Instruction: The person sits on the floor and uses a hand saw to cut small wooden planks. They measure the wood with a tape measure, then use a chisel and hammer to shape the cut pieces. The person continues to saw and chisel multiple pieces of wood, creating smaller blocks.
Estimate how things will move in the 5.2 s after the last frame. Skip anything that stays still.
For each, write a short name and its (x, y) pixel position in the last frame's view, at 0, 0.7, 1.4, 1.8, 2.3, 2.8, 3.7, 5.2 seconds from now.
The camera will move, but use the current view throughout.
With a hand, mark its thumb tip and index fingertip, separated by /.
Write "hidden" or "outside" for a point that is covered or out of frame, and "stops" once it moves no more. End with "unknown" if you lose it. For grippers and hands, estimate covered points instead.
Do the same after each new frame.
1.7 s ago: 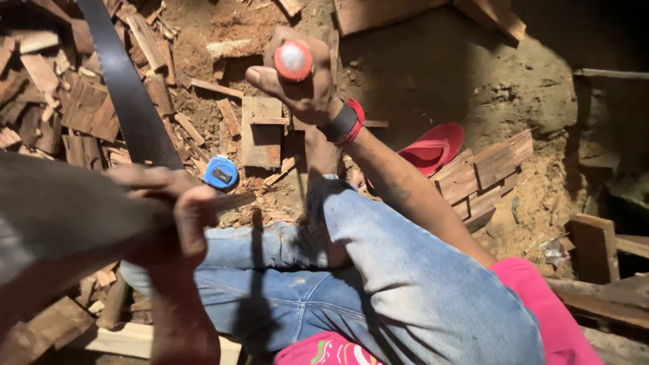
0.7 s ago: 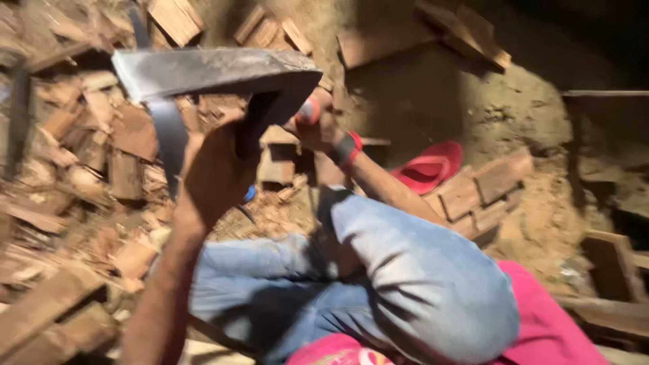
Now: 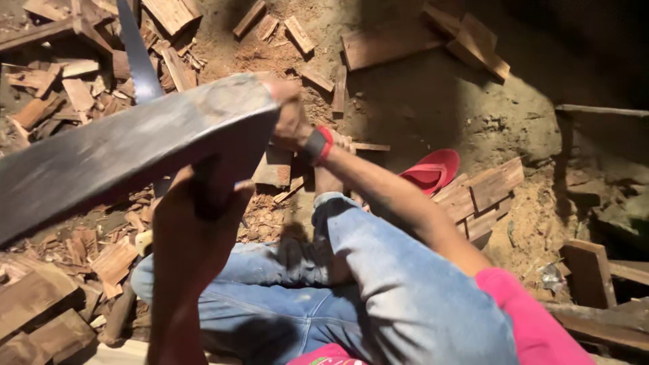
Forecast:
steel adze hammer with dark handle: (218, 147) (154, 221) (126, 167) (160, 181) (91, 260) (153, 248) (149, 267) (131, 239)
orange-handled chisel: (261, 107) (191, 94) (193, 118) (196, 89) (305, 133) (312, 113) (273, 76) (282, 100)
left hand: (246, 194)/(221, 194) (204, 236)/(191, 257) (172, 180)/(153, 178) (193, 194)/(176, 194) (198, 200)/(181, 208) (221, 198)/(206, 205) (204, 218)/(217, 240) (198, 207)/(172, 192)
right hand: (258, 105)/(252, 90) (175, 119)/(175, 85) (188, 138)/(184, 110) (199, 119)/(202, 96) (310, 139)/(311, 128) (315, 138)/(319, 123) (249, 48)/(252, 65) (250, 117)/(265, 107)

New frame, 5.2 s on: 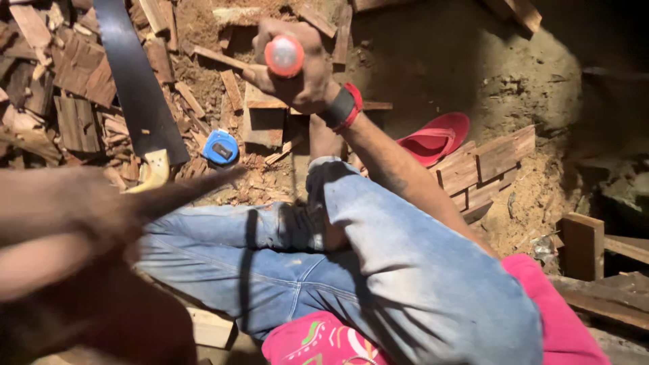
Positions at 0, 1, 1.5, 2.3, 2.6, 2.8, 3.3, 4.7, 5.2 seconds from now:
steel adze hammer with dark handle: (112, 218) (198, 100) (177, 193) (137, 227) (138, 135) (125, 146) (245, 213) (271, 190) (270, 203)
orange-handled chisel: (285, 58) (316, 92) (284, 19) (133, 88) (118, 96) (113, 97) outside (571, 54) (571, 54)
notched wooden plank: (314, 106) (314, 106) (314, 106) (314, 106) (314, 106) (314, 106) (314, 106) (335, 109) (485, 81)
left hand: (189, 182)/(158, 164) (234, 167)/(208, 150) (213, 217)/(177, 195) (177, 234)/(159, 234) (170, 166)/(143, 160) (167, 164)/(142, 161) (261, 226)/(248, 226) (305, 200)/(295, 188) (323, 208)/(315, 195)
right hand: (247, 77)/(266, 65) (270, 114)/(278, 98) (260, 12)/(268, 11) (156, 115)/(150, 82) (163, 124)/(139, 90) (166, 124)/(145, 92) (301, 9)/outside (374, 120)/(374, 103) (438, 126)/(454, 137)

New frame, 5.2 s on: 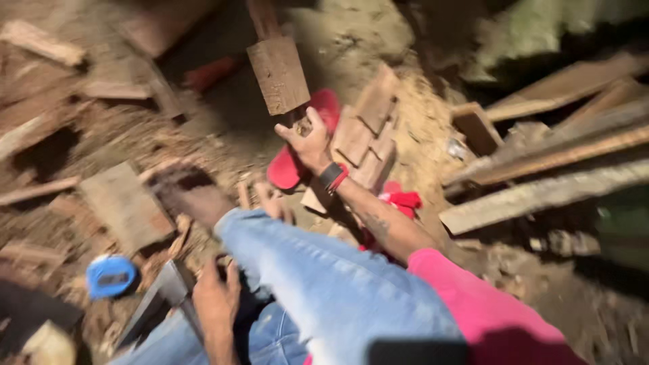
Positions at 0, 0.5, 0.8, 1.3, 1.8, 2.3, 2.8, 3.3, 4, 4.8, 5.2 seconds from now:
steel adze hammer with dark handle: (180, 296) (193, 288) (189, 277) (91, 358) stops
hand saw with pale yellow handle: (25, 319) (25, 319) (25, 319) (25, 319) (25, 319) (25, 319) (25, 319) (25, 319) (25, 319) (25, 319) outside
notched wooden plank: (278, 75) outside outside stops
notched wooden plank: (167, 20) (167, 20) (167, 20) (225, 14) (209, 70) (216, 85) (227, 81) (218, 75) (154, 108) (152, 139) (143, 143)
grey rectangular wooden block: (127, 207) (127, 207) (127, 207) (127, 207) (166, 205) (178, 191) (143, 183) (124, 154) (77, 163) (41, 190) (41, 190)
left hand: (236, 263)/(221, 256) (241, 256)/(225, 247) (231, 239)/(215, 227) (15, 191)/outside (175, 204)/(126, 192) (195, 209)/(157, 180) (165, 190)/(157, 148) (141, 160)/(133, 121) (111, 158)/(88, 125) (125, 195)/(109, 183) (77, 324)/(5, 329)
right hand: (284, 127)/(304, 126) (292, 18)/(285, 19) (196, 16)/(213, 14) outside/(203, 1) (214, 86)/(223, 83) (215, 100)/(225, 96) (234, 92)/(238, 94) (218, 96)/(222, 85) (171, 136)/(172, 118) (113, 82)/(104, 50) (97, 88)/(92, 59)

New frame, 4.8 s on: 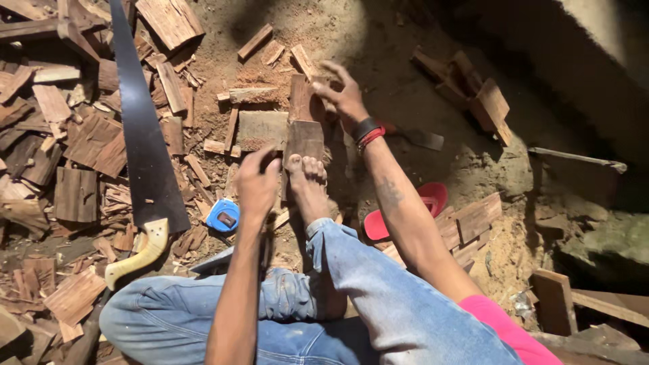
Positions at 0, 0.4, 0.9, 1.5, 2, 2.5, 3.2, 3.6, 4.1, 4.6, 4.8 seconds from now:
hand saw with pale yellow handle: (147, 147) (144, 142) (144, 140) (289, 119) (301, 104) (305, 103) (300, 107) (299, 109) (297, 120) (297, 121) (291, 157)
notched wooden plank: (305, 137) (303, 137) (297, 139) (302, 137) (286, 138) stops
left hand: (272, 165)/(269, 150) (172, 232)/(140, 204) (164, 235)/(132, 214) (290, 204)/(278, 181) (304, 182)/(290, 157) (303, 172)/(296, 145) (301, 177)/(290, 150) (302, 183)/(292, 155) (302, 196)/(293, 163) (302, 181)/(291, 147) (296, 254)/(284, 227)
right hand: (317, 90)/(326, 68) (310, 89)/(320, 71) (311, 84)/(318, 78) (309, 79)/(312, 80) (305, 81)/(312, 78) (308, 83)/(314, 81) (306, 82)/(313, 79) (306, 80)/(312, 77) (307, 78)/(314, 76) (305, 78)/(312, 76) (304, 78)/(309, 78)

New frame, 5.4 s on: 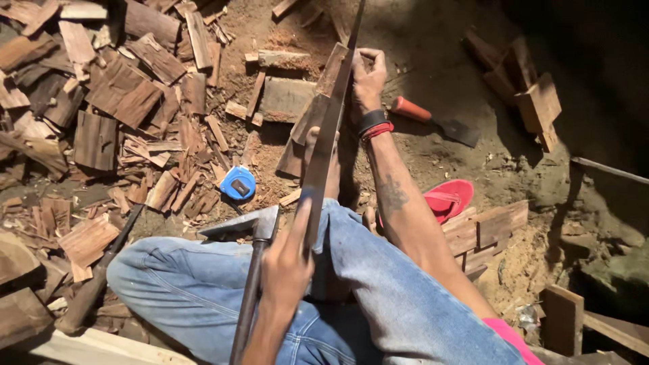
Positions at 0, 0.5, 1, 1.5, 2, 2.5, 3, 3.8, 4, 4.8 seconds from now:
hand saw with pale yellow handle: (328, 132) (320, 140) (345, 72) (335, 89) (329, 110) (329, 119) (319, 143) (312, 146) (306, 145) (305, 139)
notched wooden plank: (314, 114) (316, 101) (315, 103) (315, 104) (315, 102) (317, 107) (315, 104) (308, 90) stops
left hand: (310, 228)/(306, 197) (299, 259)/(297, 222) (336, 147)/(331, 112) (320, 183)/(320, 142) (318, 204)/(313, 164) (306, 223)/(308, 187) (293, 272)/(294, 238) (312, 256)/(300, 233) (300, 272)/(288, 246) (288, 250)/(278, 229)
right hand: (354, 49)/(359, 49) (360, 38)/(359, 38) (350, 49)/(359, 41) (350, 50)/(361, 43) (347, 49)/(358, 43) (353, 49)/(363, 45) (349, 42)/(361, 36) (336, 19)/(350, 12) (331, 31)/(344, 23) (335, 32)/(346, 25)

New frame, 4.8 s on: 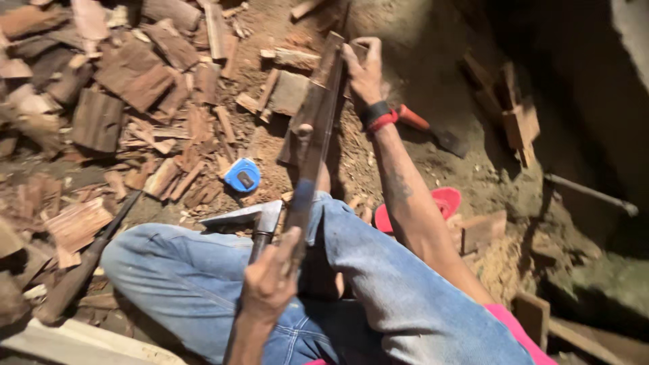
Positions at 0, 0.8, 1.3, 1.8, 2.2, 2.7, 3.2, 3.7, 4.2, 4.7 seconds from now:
hand saw with pale yellow handle: (317, 142) (332, 87) (348, 141) (299, 140) (322, 92) (330, 108) (318, 139) (313, 154) (316, 153) (312, 145)
notched wooden plank: (312, 103) (309, 108) (309, 114) (304, 103) (311, 107) (311, 106) (308, 105) (307, 109) (312, 113) (309, 118)
left hand: (288, 248)/(284, 226) (328, 157)/(324, 127) (317, 254)/(330, 219) (286, 237)/(282, 210) (319, 165)/(312, 137) (315, 198)/(314, 172) (303, 232)/(303, 203) (295, 251)/(293, 225) (299, 243)/(295, 212) (302, 215)/(289, 183)

